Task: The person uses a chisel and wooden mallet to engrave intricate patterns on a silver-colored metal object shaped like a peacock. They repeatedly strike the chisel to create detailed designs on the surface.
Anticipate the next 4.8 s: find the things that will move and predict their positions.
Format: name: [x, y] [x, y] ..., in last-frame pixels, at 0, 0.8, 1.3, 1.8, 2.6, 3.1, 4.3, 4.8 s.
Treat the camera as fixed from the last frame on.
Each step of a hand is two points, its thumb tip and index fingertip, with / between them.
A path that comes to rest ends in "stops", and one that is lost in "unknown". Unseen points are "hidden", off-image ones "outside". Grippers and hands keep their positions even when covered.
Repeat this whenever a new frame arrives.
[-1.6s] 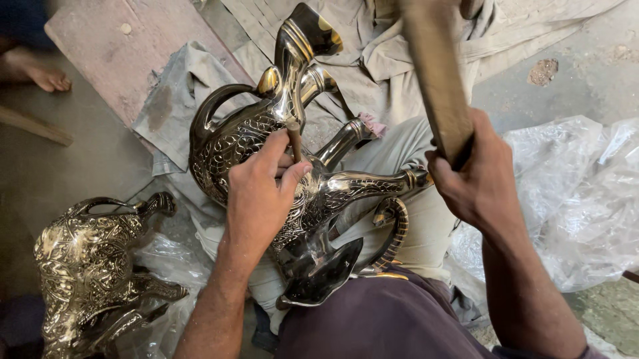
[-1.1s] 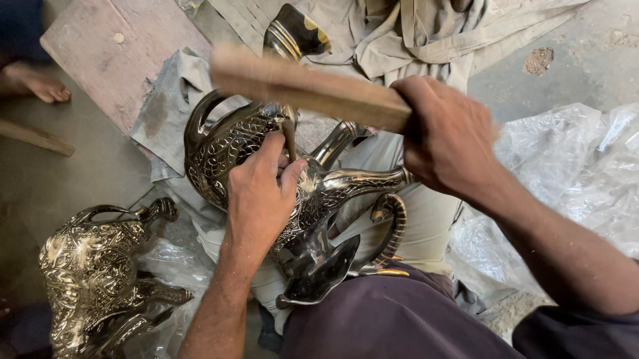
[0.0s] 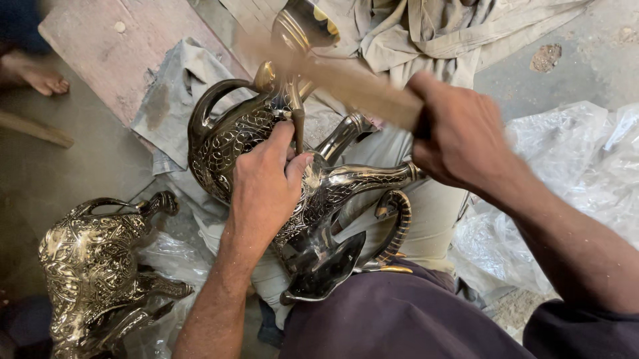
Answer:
wooden mallet stick: [354, 88] [397, 50] [379, 54] [368, 65] [393, 30] [345, 95] [381, 39] [343, 64]
small metal chisel: [299, 133] [288, 130] [297, 128] [300, 130] [306, 130] [309, 132] [282, 140] [279, 137]
left hand: [310, 155]/[294, 134] [305, 152]/[287, 132] [306, 152]/[290, 127] [310, 157]/[292, 135] [307, 155]/[299, 135] [305, 156]/[299, 135] [297, 159]/[276, 140] [300, 154]/[277, 136]
right hand: [424, 128]/[419, 104] [431, 107]/[433, 71] [437, 112]/[436, 73] [398, 117]/[383, 80] [403, 122]/[392, 92] [409, 130]/[406, 109] [419, 108]/[422, 71] [432, 106]/[422, 83]

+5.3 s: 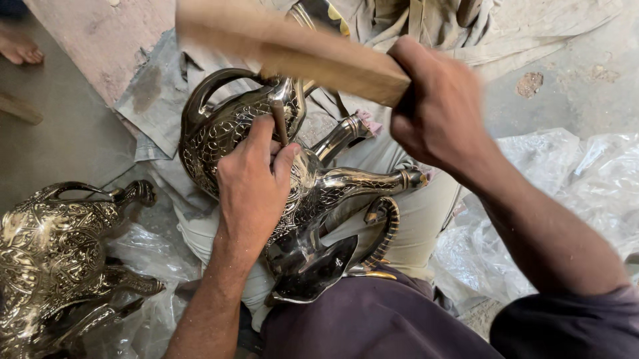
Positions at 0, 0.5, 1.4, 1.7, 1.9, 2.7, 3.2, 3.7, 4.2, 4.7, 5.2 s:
wooden mallet stick: [319, 60] [333, 87] [321, 70] [323, 88] [348, 89] [488, 84] [345, 103] [365, 66] [322, 91] [392, 57] [350, 83]
small metal chisel: [281, 124] [283, 132] [284, 126] [285, 131] [279, 128] [292, 138] [299, 134] [296, 130] [298, 132] [297, 131] [304, 138]
left hand: [294, 147]/[276, 124] [295, 150]/[278, 125] [296, 152]/[280, 123] [295, 151]/[279, 122] [285, 151]/[269, 126] [307, 155]/[290, 127] [305, 159]/[294, 132] [302, 154]/[291, 129] [303, 153]/[292, 126] [306, 157]/[293, 130] [309, 162]/[297, 136]
right hand: [407, 99]/[402, 81] [408, 95]/[397, 79] [402, 107]/[400, 92] [402, 112]/[403, 91] [416, 115]/[414, 94] [424, 168]/[455, 133] [413, 142]/[409, 115] [403, 146]/[408, 109] [398, 133]/[390, 107] [408, 135]/[400, 105] [410, 141]/[403, 110]

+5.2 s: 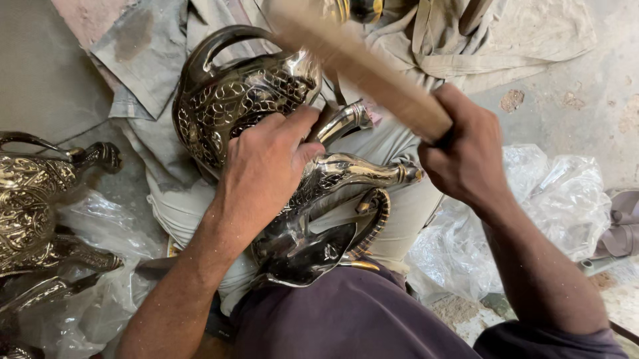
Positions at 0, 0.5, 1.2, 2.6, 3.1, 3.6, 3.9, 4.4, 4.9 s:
wooden mallet stick: [371, 74] [415, 95] [354, 111] [204, 152] [218, 136] [296, 144] [237, 156] [270, 177] [267, 186]
small metal chisel: [321, 123] [327, 122] [325, 142] hidden hidden hidden hidden hidden hidden
partly engraved metal elephant figurine: [298, 166] [298, 166] [298, 166] [298, 166] [298, 166] [298, 166] [298, 166] [276, 145] [277, 149]
left hand: [322, 149]/[312, 120] [322, 147]/[319, 118] [323, 157]/[318, 131] [267, 167]/[251, 161] [276, 168]/[260, 155] [276, 174]/[262, 164] [274, 180]/[263, 169] [274, 187]/[264, 176] [280, 191]/[269, 182]
right hand: [422, 143]/[421, 111] [431, 156]/[434, 125] [427, 170]/[435, 152] [347, 97]/[349, 92] [360, 125]/[367, 102] [366, 143]/[376, 122] [375, 145]/[386, 128] [380, 143]/[380, 127] [363, 163]/[383, 152]

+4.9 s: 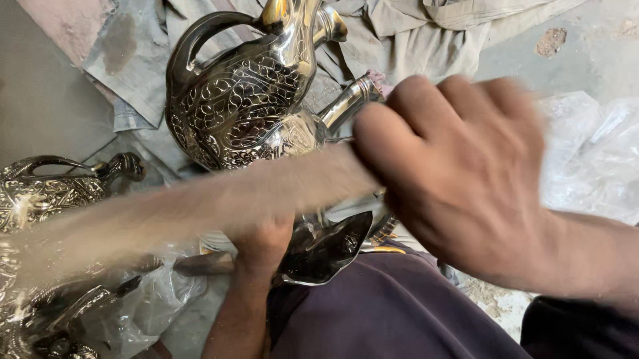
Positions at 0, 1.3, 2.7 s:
wooden mallet stick: [260, 194] [419, 31] [485, 142]
small metal chisel: hidden [301, 101] [271, 176]
partly engraved metal elephant figurine: [282, 140] [301, 153] [311, 182]
left hand: [291, 183]/[278, 175] [315, 132]/[297, 98] [294, 183]/[276, 156]
right hand: [364, 154]/[384, 141] [437, 109]/[443, 87] [442, 219]/[483, 171]

